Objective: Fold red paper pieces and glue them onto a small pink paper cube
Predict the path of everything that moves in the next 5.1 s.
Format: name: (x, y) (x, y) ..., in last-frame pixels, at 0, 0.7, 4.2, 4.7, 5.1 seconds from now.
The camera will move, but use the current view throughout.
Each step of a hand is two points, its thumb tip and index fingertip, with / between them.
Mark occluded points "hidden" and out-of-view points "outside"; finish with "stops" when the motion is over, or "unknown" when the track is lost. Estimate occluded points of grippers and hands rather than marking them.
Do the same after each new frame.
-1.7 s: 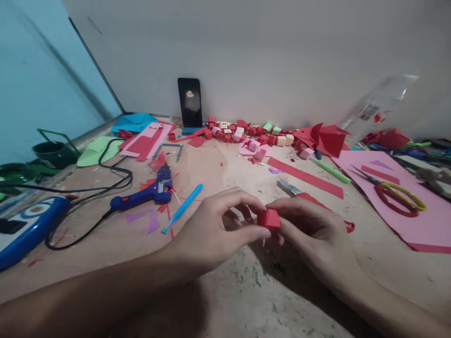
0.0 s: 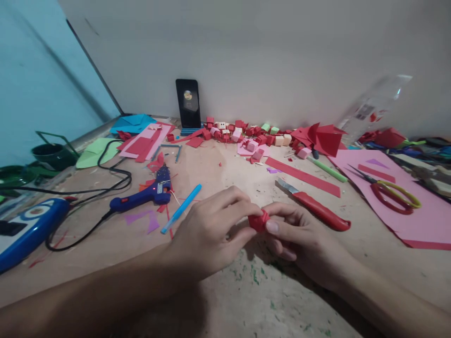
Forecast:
small folded red paper cube: (259, 222) (259, 221) (197, 207) stops
left hand: (254, 222)/(261, 220) (251, 223)/(262, 219) (178, 138)/(181, 136) unknown
right hand: (262, 223)/(260, 226) (262, 224)/(258, 232) (214, 159)/(212, 160) (221, 173)/(213, 173) (223, 175)/(213, 174)

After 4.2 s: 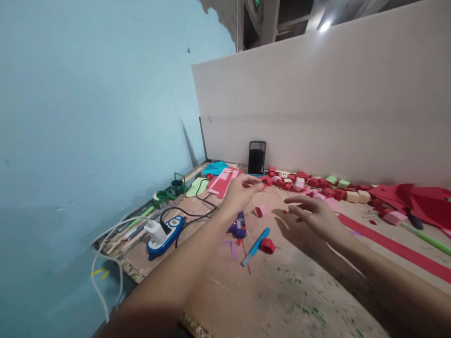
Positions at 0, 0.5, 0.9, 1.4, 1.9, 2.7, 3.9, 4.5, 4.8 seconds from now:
right hand: (287, 207)/(282, 206) (292, 220)/(282, 217) (294, 222)/(282, 218) (323, 227)/(307, 236) (343, 255)/(337, 276) (348, 268)/(335, 261) (345, 260)/(337, 274) (345, 260)/(337, 276) (342, 265)/(342, 285)

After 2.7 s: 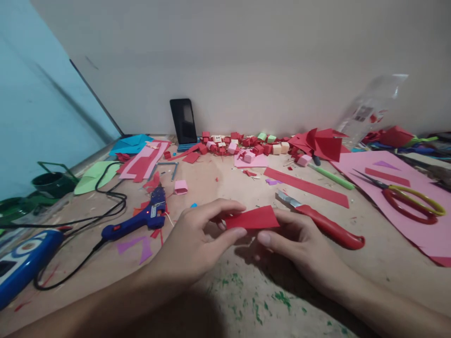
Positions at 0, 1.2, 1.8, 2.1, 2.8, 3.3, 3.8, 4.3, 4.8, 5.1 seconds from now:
short red paper strip: (252, 220) (252, 227) (255, 228) (255, 228) (253, 234) (255, 221) (249, 221) (256, 213) (246, 212) (249, 218)
left hand: (243, 229)/(247, 216) (247, 233)/(253, 246) (243, 228)/(243, 255) (240, 228)/(242, 251) (245, 235)/(246, 251) (238, 212)/(234, 223) (243, 222)/(240, 235) (238, 210)/(239, 223) (241, 218)/(243, 221) (239, 223)/(245, 216)
right hand: (254, 235)/(246, 228) (254, 225)/(247, 243) (255, 225)/(248, 245) (252, 231)/(253, 253) (248, 238)/(249, 260) (266, 210)/(256, 231) (252, 221)/(244, 243) (275, 206)/(254, 201) (265, 219)/(256, 213) (262, 220)/(253, 213)

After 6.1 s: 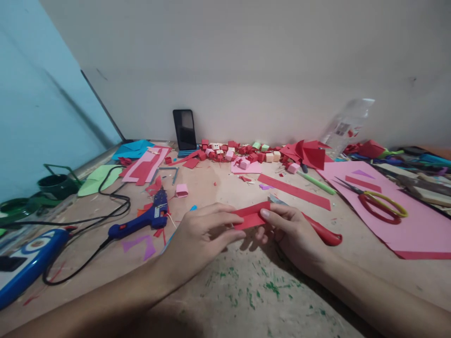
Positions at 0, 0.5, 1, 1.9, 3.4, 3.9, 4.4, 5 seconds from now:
short red paper strip: (250, 216) (247, 220) (246, 225) (249, 227) (249, 226) (247, 224) (246, 226) (244, 228)
left hand: (239, 228)/(244, 225) (237, 222)/(242, 228) (238, 225)/(234, 220) (244, 229)/(243, 249) (243, 226)/(239, 244) (238, 223)/(233, 244) (242, 224)/(245, 227) (241, 221)/(242, 227)
right hand: (257, 210)/(255, 223) (245, 232)/(240, 223) (245, 235)/(235, 234) (243, 233)/(239, 250) (242, 235)/(242, 243) (242, 228)/(245, 249) (248, 223)/(241, 227) (247, 222)/(237, 225)

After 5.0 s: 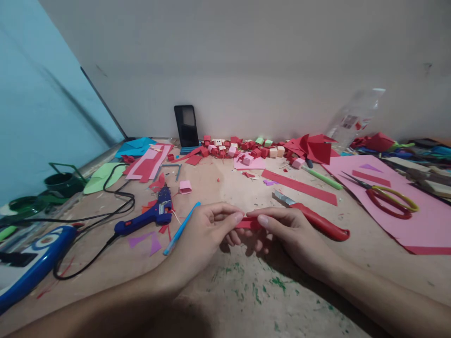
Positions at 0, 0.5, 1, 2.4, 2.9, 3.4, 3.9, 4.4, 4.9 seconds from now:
left hand: (246, 216)/(247, 223) (248, 222)/(251, 226) (245, 221)/(243, 234) (246, 223)/(246, 234) (251, 225)/(245, 230) (246, 222)/(243, 227) (245, 223)/(244, 219) (244, 222)/(246, 226) (246, 230)/(250, 242)
right hand: (252, 218)/(242, 220) (252, 220)/(242, 227) (251, 220)/(245, 230) (251, 223)/(246, 238) (251, 228)/(241, 232) (255, 224)/(254, 229) (255, 222)/(253, 218) (254, 224)/(248, 229) (251, 234)/(247, 250)

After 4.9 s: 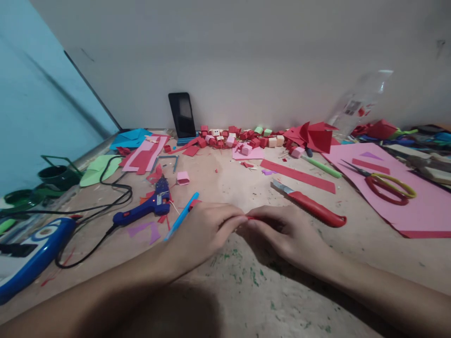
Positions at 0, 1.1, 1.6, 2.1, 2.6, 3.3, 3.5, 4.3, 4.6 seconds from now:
short red paper strip: (249, 217) (256, 199) (248, 207) (248, 213) (245, 207) (249, 206) (247, 202) (250, 205) (249, 209)
left hand: (244, 219)/(248, 229) (242, 201)/(245, 215) (243, 209)/(249, 211) (234, 209)/(241, 217) (244, 210)/(244, 209) (244, 210)/(247, 216) (242, 206)/(244, 214) (244, 210)/(244, 209) (245, 211)/(247, 209)
right hand: (248, 222)/(245, 237) (262, 198)/(248, 201) (255, 205)/(251, 206) (252, 208)/(250, 210) (250, 210)/(250, 213) (256, 206)/(258, 202) (253, 214)/(261, 210) (251, 212)/(263, 204) (247, 216)/(246, 219)

